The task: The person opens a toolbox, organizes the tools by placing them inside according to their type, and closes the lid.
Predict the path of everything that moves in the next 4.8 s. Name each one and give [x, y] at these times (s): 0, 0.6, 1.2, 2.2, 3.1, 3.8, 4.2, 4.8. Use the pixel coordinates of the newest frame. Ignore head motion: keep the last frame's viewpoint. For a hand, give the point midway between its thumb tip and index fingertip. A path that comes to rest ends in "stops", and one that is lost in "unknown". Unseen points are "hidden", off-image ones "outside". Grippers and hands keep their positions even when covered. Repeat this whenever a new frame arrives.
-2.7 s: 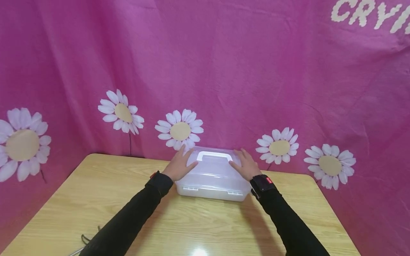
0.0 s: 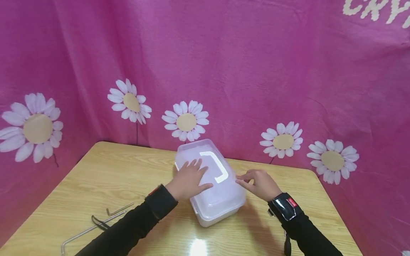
translucent plastic toolbox: [209, 182] [208, 182] [217, 185] [219, 172] stops
left hand: [215, 175] [233, 195] [222, 199] [203, 168] [202, 170] unknown
right hand: [237, 177] [197, 144] [225, 147] [249, 163] [219, 190] [216, 203] [214, 207] [225, 191]

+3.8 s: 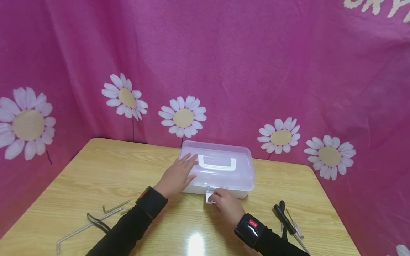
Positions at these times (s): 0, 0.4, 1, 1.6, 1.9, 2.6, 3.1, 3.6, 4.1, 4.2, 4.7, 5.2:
translucent plastic toolbox: [216, 170] [216, 170] [216, 171] [215, 170] [215, 170] [215, 179] [212, 189] [211, 188] [210, 192] [210, 194] [209, 200] [209, 201]
right hand: [213, 200] [212, 203] [222, 188] [248, 173] [247, 176] [249, 176] [257, 168] [257, 163] [254, 159] [253, 160] [252, 164] [246, 170]

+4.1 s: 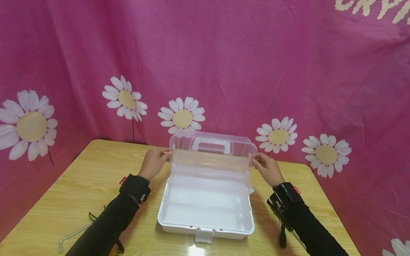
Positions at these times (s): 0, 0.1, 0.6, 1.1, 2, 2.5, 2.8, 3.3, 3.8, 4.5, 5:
translucent plastic toolbox: [209, 191] [209, 192] [208, 198] [209, 200] [210, 199] [214, 195] stops
left hand: [177, 151] [177, 150] [178, 156] [177, 162] [179, 165] [183, 162] [183, 162] [180, 155] [215, 214] [219, 239] [212, 237]
right hand: [252, 158] [251, 159] [250, 163] [245, 169] [245, 174] [247, 170] unknown

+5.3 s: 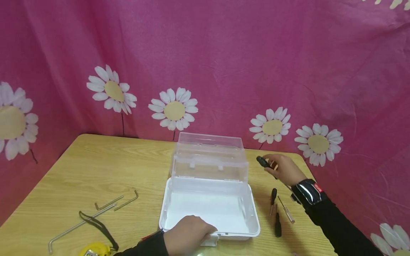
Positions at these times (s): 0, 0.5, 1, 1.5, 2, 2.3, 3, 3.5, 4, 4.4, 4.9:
large black-handled screwdriver: [273, 173] [217, 149] [213, 157] stops
small black-handled screwdriver: [273, 198] [273, 198] [273, 198] [273, 198] [273, 198] [273, 198] [273, 198] [273, 198] [275, 199] [271, 196] [276, 164]
left hand: [208, 233] [212, 234] [214, 234] [216, 240] [213, 235] [214, 233] [211, 235] [213, 235] stops
right hand: [263, 163] [207, 149] [203, 155] [202, 156] [203, 156] [206, 152] [263, 159] [272, 187] [272, 191] [271, 190] [277, 164]

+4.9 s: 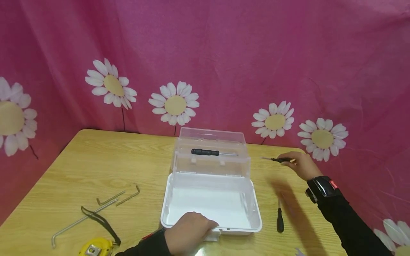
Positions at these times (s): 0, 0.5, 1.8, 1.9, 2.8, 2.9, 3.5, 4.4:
small black-handled screwdriver: [279, 160] [244, 137] [227, 150] stops
small black-handled screwdriver: [280, 218] [280, 218] [280, 218] [280, 218] [280, 218] [280, 218] [280, 218] [272, 211]
right hand: [279, 159] [249, 139] [234, 150] [234, 151] [251, 155] [258, 164] [278, 211] [269, 209]

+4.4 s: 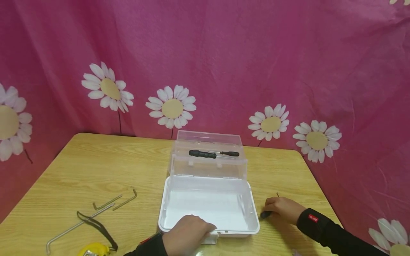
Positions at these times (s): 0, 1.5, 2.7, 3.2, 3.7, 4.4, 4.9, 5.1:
small black-handled screwdriver: [269, 213] [203, 142] [187, 152] stops
left hand: [213, 233] [212, 233] [213, 232] [212, 232] [212, 233] [213, 233] [214, 225] [205, 204]
right hand: [266, 210] [205, 145] [190, 152] [196, 144] [242, 154] [282, 200] [283, 204] [283, 204]

